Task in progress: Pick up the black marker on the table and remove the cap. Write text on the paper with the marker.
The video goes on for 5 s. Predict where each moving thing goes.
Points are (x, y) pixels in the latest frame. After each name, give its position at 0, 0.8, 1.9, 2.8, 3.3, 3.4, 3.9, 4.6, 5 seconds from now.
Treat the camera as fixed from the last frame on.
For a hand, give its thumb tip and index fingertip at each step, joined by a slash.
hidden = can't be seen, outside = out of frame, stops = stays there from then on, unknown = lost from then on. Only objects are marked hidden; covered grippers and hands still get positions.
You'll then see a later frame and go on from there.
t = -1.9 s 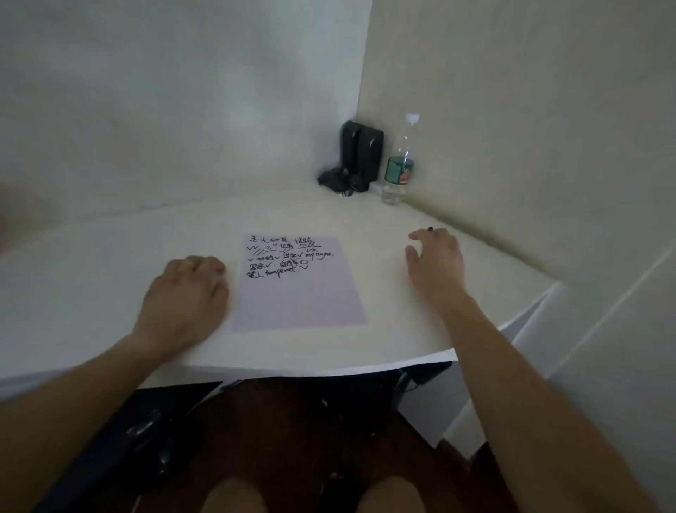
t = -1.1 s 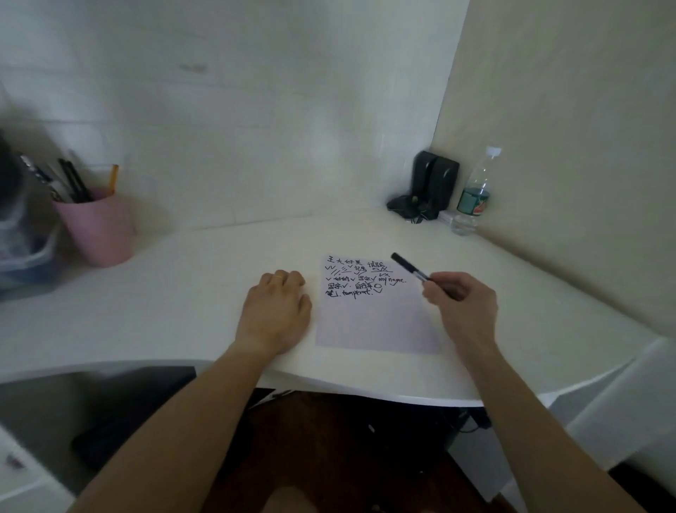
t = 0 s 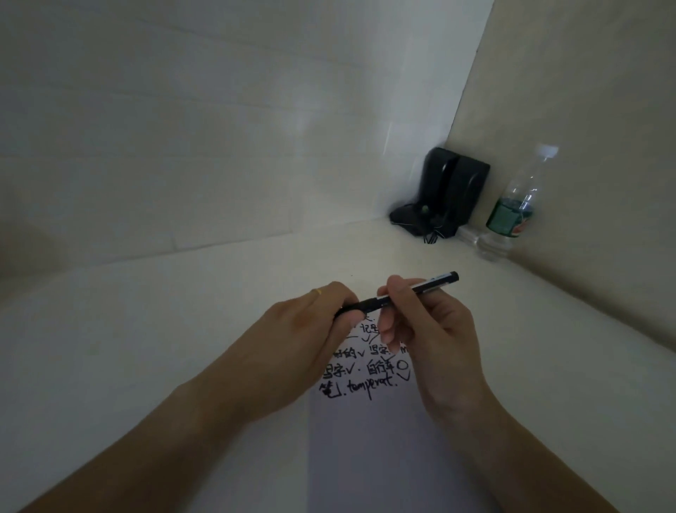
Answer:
black marker: (401, 294) (478, 290) (464, 308) (465, 314) stops
black marker cap: (356, 308) (309, 303) (368, 339) (361, 343) stops
left hand: (359, 313)/(356, 318) (306, 279)/(284, 332) (396, 413)/(382, 330) (390, 425)/(376, 337) stops
right hand: (396, 282)/(377, 303) (473, 274)/(461, 280) (433, 316)/(431, 317) (438, 325)/(433, 325) (438, 326)/(434, 327) (437, 326)/(433, 327) (436, 329)/(434, 331) (435, 330)/(435, 335) (441, 324)/(439, 327)

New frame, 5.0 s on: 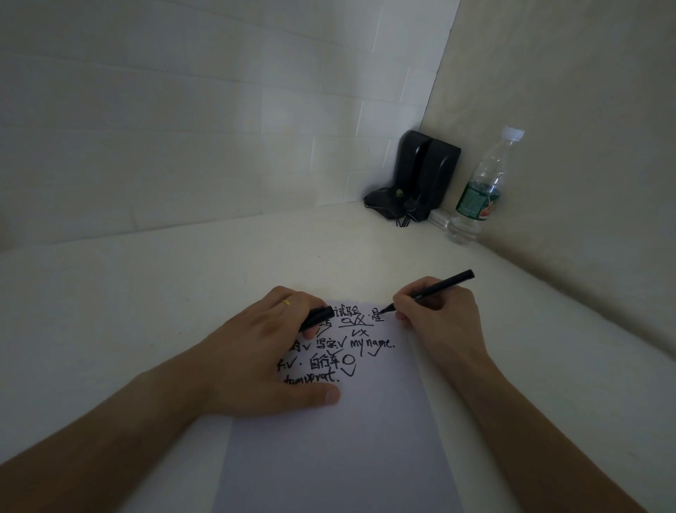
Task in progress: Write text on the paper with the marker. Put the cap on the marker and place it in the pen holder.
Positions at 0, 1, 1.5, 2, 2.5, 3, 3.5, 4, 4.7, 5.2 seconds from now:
black marker: (427, 292) (433, 291) (432, 293) (439, 290) (439, 291) (427, 293) (450, 281) (435, 299) (424, 283) (402, 290)
black marker cap: (316, 317) (316, 317) (316, 317) (316, 317) (316, 319) (316, 317) (316, 316) (315, 316) (314, 313) (308, 299)
left hand: (341, 394)/(332, 312) (341, 394)/(334, 309) (341, 394)/(333, 311) (341, 394)/(332, 309) (341, 394)/(334, 310) (342, 394)/(333, 308) (341, 392)/(333, 309) (342, 389)/(329, 311) (340, 385)/(330, 311) (311, 302)/(314, 310)
right hand: (402, 301)/(399, 304) (404, 300)/(402, 304) (403, 301)/(402, 306) (408, 296)/(406, 301) (409, 298)/(408, 305) (399, 306)/(398, 311) (417, 284)/(421, 281) (410, 303)/(406, 309) (408, 284)/(398, 278) (398, 291)/(395, 287)

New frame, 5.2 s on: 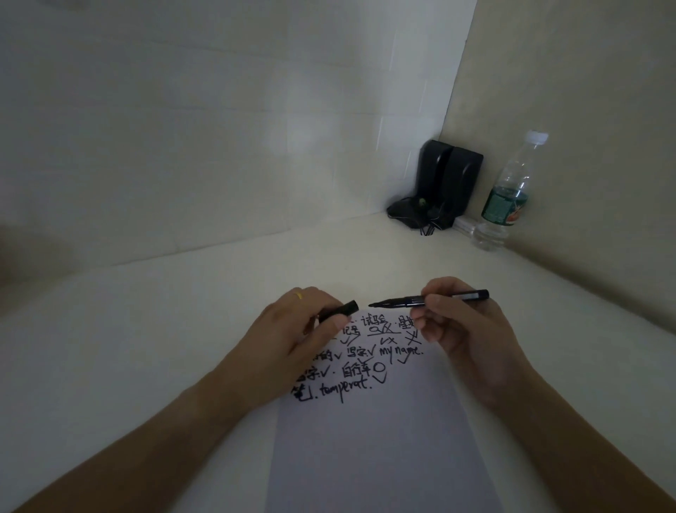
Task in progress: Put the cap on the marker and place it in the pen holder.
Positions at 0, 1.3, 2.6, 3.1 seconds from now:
black marker: (430, 300) (382, 323) (12, 382) outside
black marker cap: (339, 311) (335, 318) outside outside
left hand: (342, 314)/(344, 322) (344, 327)/(346, 313) outside outside
right hand: (425, 302)/(422, 298) (391, 337)/(383, 316) outside/(77, 303) outside

